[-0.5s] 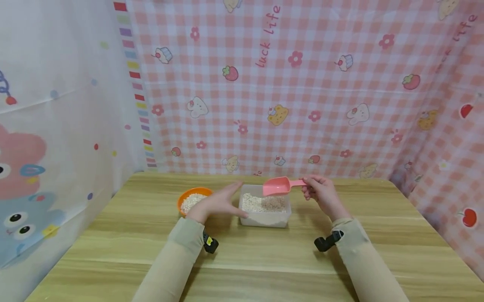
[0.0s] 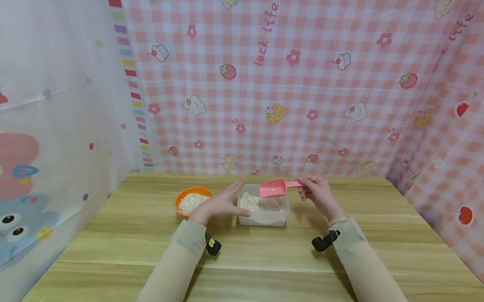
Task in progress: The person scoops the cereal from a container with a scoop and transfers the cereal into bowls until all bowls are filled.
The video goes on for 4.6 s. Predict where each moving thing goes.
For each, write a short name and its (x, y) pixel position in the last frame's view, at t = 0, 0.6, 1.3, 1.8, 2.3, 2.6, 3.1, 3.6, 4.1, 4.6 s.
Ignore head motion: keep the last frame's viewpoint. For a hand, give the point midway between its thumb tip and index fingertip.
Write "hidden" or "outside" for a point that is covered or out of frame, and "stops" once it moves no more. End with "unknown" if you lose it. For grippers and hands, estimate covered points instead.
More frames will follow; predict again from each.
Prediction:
pink plastic scoop: (278, 187) (278, 188) (277, 193) (274, 197) (270, 199) (268, 199) (262, 198) (259, 199) (261, 197) (267, 193)
right hand: (294, 178) (292, 174) (286, 178) (285, 183) (282, 186) (279, 186) (270, 186) (266, 188) (274, 185) (282, 183)

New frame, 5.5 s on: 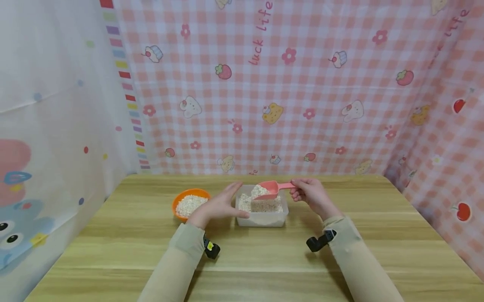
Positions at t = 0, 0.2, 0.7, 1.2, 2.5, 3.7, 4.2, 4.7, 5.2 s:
pink plastic scoop: (270, 190) (270, 190) (271, 189) (271, 189) (272, 189) (274, 171) (263, 172) (247, 169) (232, 169)
right hand: (286, 180) (286, 181) (288, 180) (288, 180) (289, 180) (291, 163) (281, 164) (265, 161) (250, 160)

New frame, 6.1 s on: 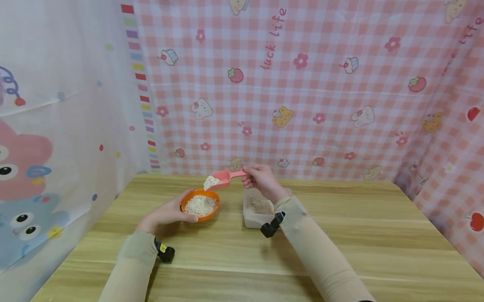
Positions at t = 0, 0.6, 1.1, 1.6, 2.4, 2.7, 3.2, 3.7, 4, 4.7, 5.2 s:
pink plastic scoop: (222, 179) (213, 184) (209, 189) (205, 192) (203, 192) (209, 189) (219, 186) (220, 184) (220, 184) (253, 183) (276, 184)
right hand: (241, 169) (232, 172) (226, 175) (219, 179) (214, 176) (219, 175) (227, 172) (229, 167) (230, 168) (269, 172) (293, 175)

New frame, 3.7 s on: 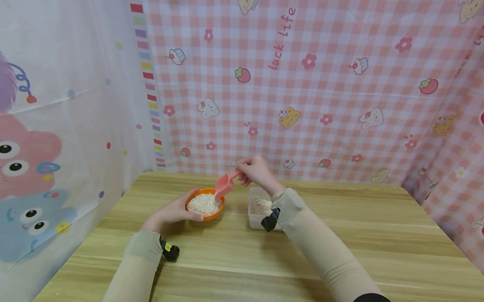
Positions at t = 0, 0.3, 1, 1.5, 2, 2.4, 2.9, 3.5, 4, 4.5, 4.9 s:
pink plastic scoop: (225, 184) (225, 184) (258, 184) (281, 185) (289, 187) (290, 187) (290, 188) (288, 189) (291, 189) (290, 193) (287, 200)
right hand: (235, 168) (236, 168) (275, 173) (299, 177) (306, 178) (306, 178) (306, 179) (304, 179) (305, 176) (299, 178) (294, 184)

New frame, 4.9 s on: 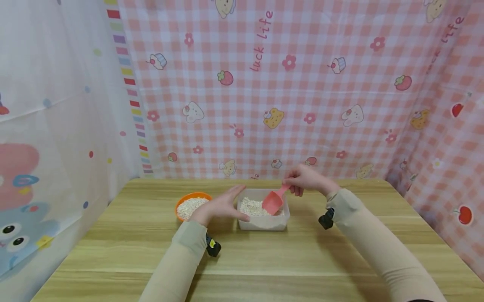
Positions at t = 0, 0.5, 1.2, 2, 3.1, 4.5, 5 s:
pink plastic scoop: (275, 200) (273, 206) (261, 207) (261, 206) (268, 194) (272, 191) (271, 189)
left hand: (247, 199) (248, 199) (248, 198) (248, 199) (245, 196) (192, 202) (192, 203)
right hand: (282, 183) (281, 192) (270, 196) (272, 194) (284, 185) (287, 182) (287, 179)

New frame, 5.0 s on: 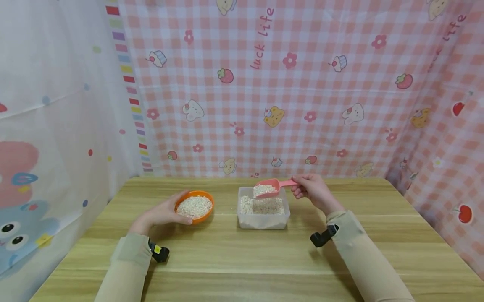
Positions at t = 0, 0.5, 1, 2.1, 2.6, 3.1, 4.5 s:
pink plastic scoop: (271, 188) (266, 186) (253, 181) (212, 184) (204, 190) (198, 194) (217, 183)
right hand: (288, 178) (283, 176) (270, 172) (229, 172) (218, 176) (210, 180) (228, 168)

